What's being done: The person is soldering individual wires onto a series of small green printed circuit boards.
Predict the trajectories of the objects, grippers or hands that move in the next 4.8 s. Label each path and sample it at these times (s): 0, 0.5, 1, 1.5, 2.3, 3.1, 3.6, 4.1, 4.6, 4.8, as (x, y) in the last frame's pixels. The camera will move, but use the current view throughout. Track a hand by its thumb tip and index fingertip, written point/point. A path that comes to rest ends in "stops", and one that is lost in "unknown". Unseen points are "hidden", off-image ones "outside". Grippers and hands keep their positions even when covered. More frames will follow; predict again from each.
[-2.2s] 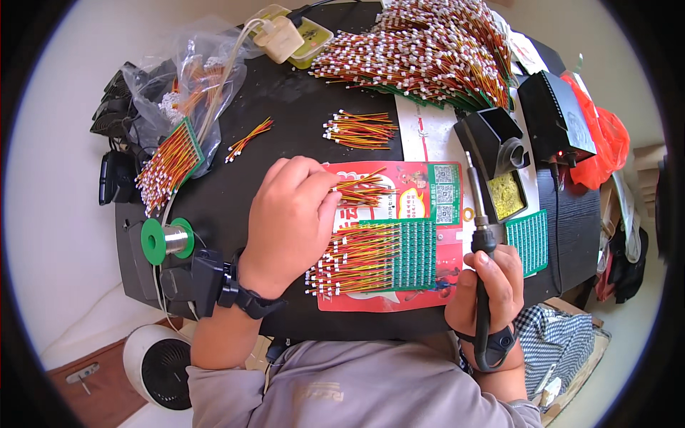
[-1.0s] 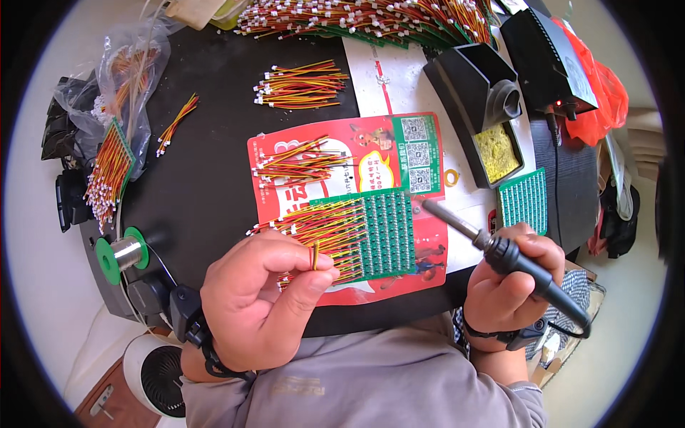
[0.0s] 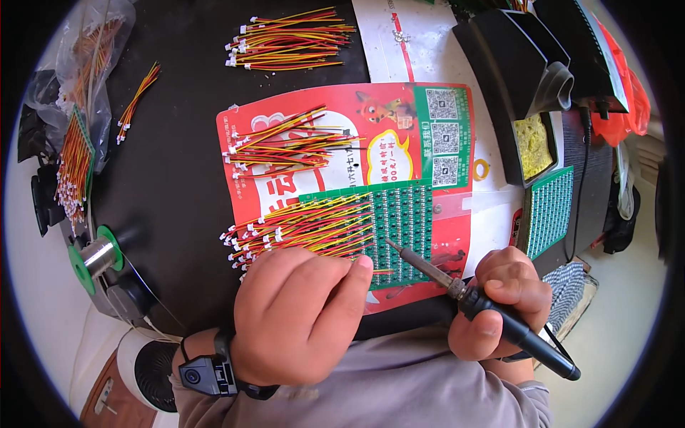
black-handled soldering iron: (473, 301) (463, 302) (460, 303) (471, 306) (461, 305) (464, 306) (459, 306) (471, 306) (479, 305) (481, 304)
red and yellow wire with white connector: (374, 272) (361, 253) (359, 251) (361, 252) (363, 257) (361, 257) (360, 256) (358, 252) hidden hidden
left hand: (339, 275)/(362, 263) (333, 274)/(350, 256) (335, 275)/(345, 254) (336, 284)/(344, 254) (333, 276)/(353, 261) (331, 277)/(349, 261) (331, 275)/(350, 258) (331, 274)/(350, 255) (228, 191)/(230, 177) (234, 186)/(239, 175)
right hand: (464, 329)/(491, 286) (456, 332)/(485, 290) (447, 329)/(479, 291) (449, 329)/(488, 294) (440, 325)/(480, 292) (463, 333)/(487, 293) (443, 325)/(480, 292) (476, 335)/(495, 295) (463, 322)/(498, 289) (469, 319)/(500, 287)

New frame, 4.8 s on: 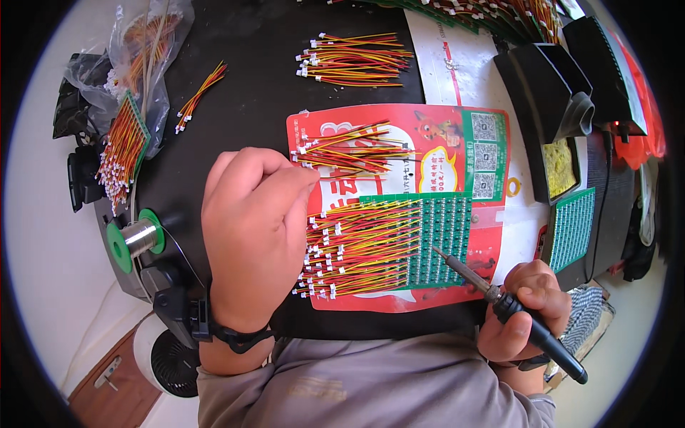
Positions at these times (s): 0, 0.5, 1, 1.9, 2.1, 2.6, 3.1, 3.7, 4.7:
black-handled soldering iron: (506, 306) (507, 305) (506, 306) (494, 307) stops
red and yellow wire with white connector: (345, 177) (371, 250) (394, 299) (407, 261) stops
left hand: (298, 184)/(306, 174) (347, 245)/(361, 214) (376, 289)/(385, 276) (388, 283)/(398, 264) (380, 273)/(400, 263) (383, 278)/(401, 265) (384, 283)/(395, 263) (380, 282)/(403, 268) (381, 280)/(399, 264)
right hand: (495, 319)/(523, 292) (493, 318)/(522, 293) (496, 323)/(521, 291) (494, 327)/(515, 298) (476, 324)/(508, 299) (472, 324)/(506, 298) (471, 329)/(503, 300) (470, 328)/(503, 301) (477, 331)/(508, 303)

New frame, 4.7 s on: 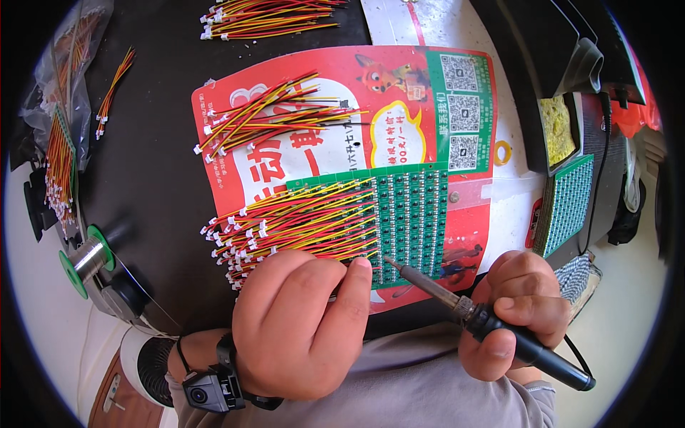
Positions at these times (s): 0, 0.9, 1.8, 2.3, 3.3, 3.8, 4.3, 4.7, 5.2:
black-handled soldering iron: (479, 319) (474, 319) (483, 321) (499, 319) (500, 317) (495, 319) (488, 322) (487, 324) (479, 319)
red and yellow wire with white connector: hidden hidden hidden hidden (351, 337) (383, 329) (384, 281) (379, 269) (369, 259)
left hand: (338, 280)/(355, 263) (336, 281)/(361, 265) (339, 278)/(360, 262) (338, 276)/(360, 262) (315, 306)/(330, 298) (342, 309)/(380, 308) (351, 299)/(364, 278) (351, 290)/(364, 278) (342, 278)/(361, 267)
right hand: (462, 345)/(501, 308) (456, 337)/(493, 304) (484, 357)/(506, 311) (505, 342)/(522, 301) (490, 336)/(520, 301) (497, 345)/(516, 305) (476, 341)/(509, 307) (473, 341)/(507, 309) (461, 335)/(498, 305)

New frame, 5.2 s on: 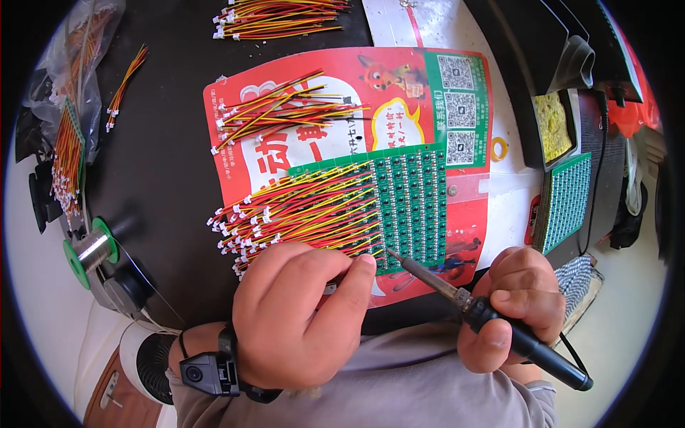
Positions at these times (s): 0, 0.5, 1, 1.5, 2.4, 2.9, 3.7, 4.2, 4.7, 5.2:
black-handled soldering iron: (478, 311) (474, 309) (484, 312) (476, 311) (481, 315) (472, 314) (479, 316) (495, 316) (495, 307) (493, 315)
red and yellow wire with white connector: hidden hidden hidden hidden hidden hidden (257, 123) (257, 123) (254, 119) (284, 207)
left hand: (344, 271)/(363, 259) (344, 271)/(363, 256) (341, 270)/(363, 255) (341, 274)/(362, 264) (342, 276)/(361, 260) (342, 273)/(361, 259) (342, 271)/(356, 257) (304, 249)/(309, 231) (211, 158)/(204, 154) (248, 254)/(260, 232)
right hand: (461, 327)/(498, 298) (453, 326)/(493, 296) (465, 336)/(502, 299) (454, 331)/(495, 296) (460, 335)/(499, 302) (455, 328)/(491, 301) (466, 343)/(500, 305) (503, 342)/(518, 300) (484, 318)/(515, 290) (495, 343)/(515, 299)

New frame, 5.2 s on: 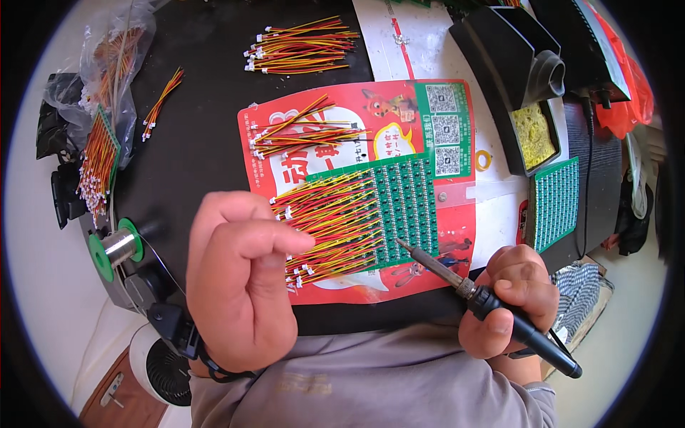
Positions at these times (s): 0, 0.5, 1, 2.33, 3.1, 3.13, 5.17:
black-handled soldering iron: (482, 301) (478, 301) (473, 300) (472, 304) (465, 300) stops
red and yellow wire with white connector: (304, 209) (343, 304) (376, 254) (373, 253) stops
left hand: (275, 242)/(286, 224) (327, 286)/(337, 284) (357, 287)/(374, 264) (349, 273)/(366, 255) stops
right hand: (485, 325)/(501, 287) (468, 316)/(498, 288) (464, 314)/(493, 289) (459, 321)/(490, 294) (448, 313)/(484, 289) stops

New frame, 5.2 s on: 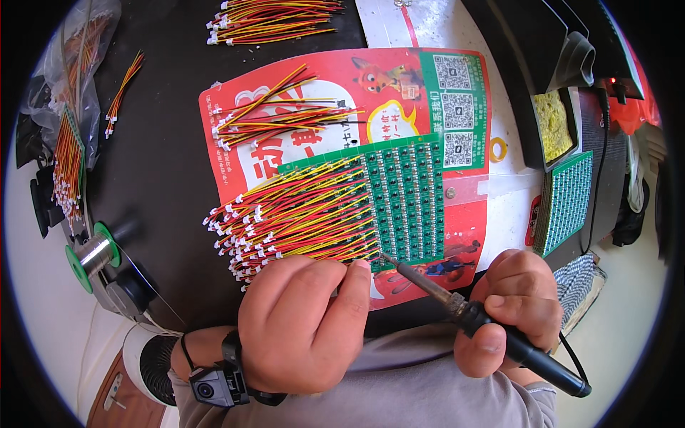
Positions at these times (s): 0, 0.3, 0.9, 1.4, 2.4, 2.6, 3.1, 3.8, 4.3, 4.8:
black-handled soldering iron: (472, 317) (472, 317) (479, 319) (494, 314) (491, 310) (491, 311) (488, 316) (473, 318) stops
red and yellow wire with white connector: (264, 96) (264, 96) (264, 96) (264, 96) (307, 261) (327, 296) (386, 305) (371, 260) stops
left hand: (342, 281)/(355, 265) (343, 279)/(356, 265) (342, 279)/(353, 264) (292, 250)/(304, 233) (258, 247)/(271, 223) (305, 285)/(314, 278) (351, 300)/(379, 296) (345, 280)/(358, 267) unknown
right hand: (452, 327)/(493, 304) (450, 328)/(492, 304) (464, 342)/(500, 309) (485, 325)/(517, 299) (481, 312)/(511, 295) (479, 315)/(509, 295) (491, 336)/(511, 302) (458, 325)/(494, 307) (450, 326)/(492, 308) (450, 328)/(490, 310)

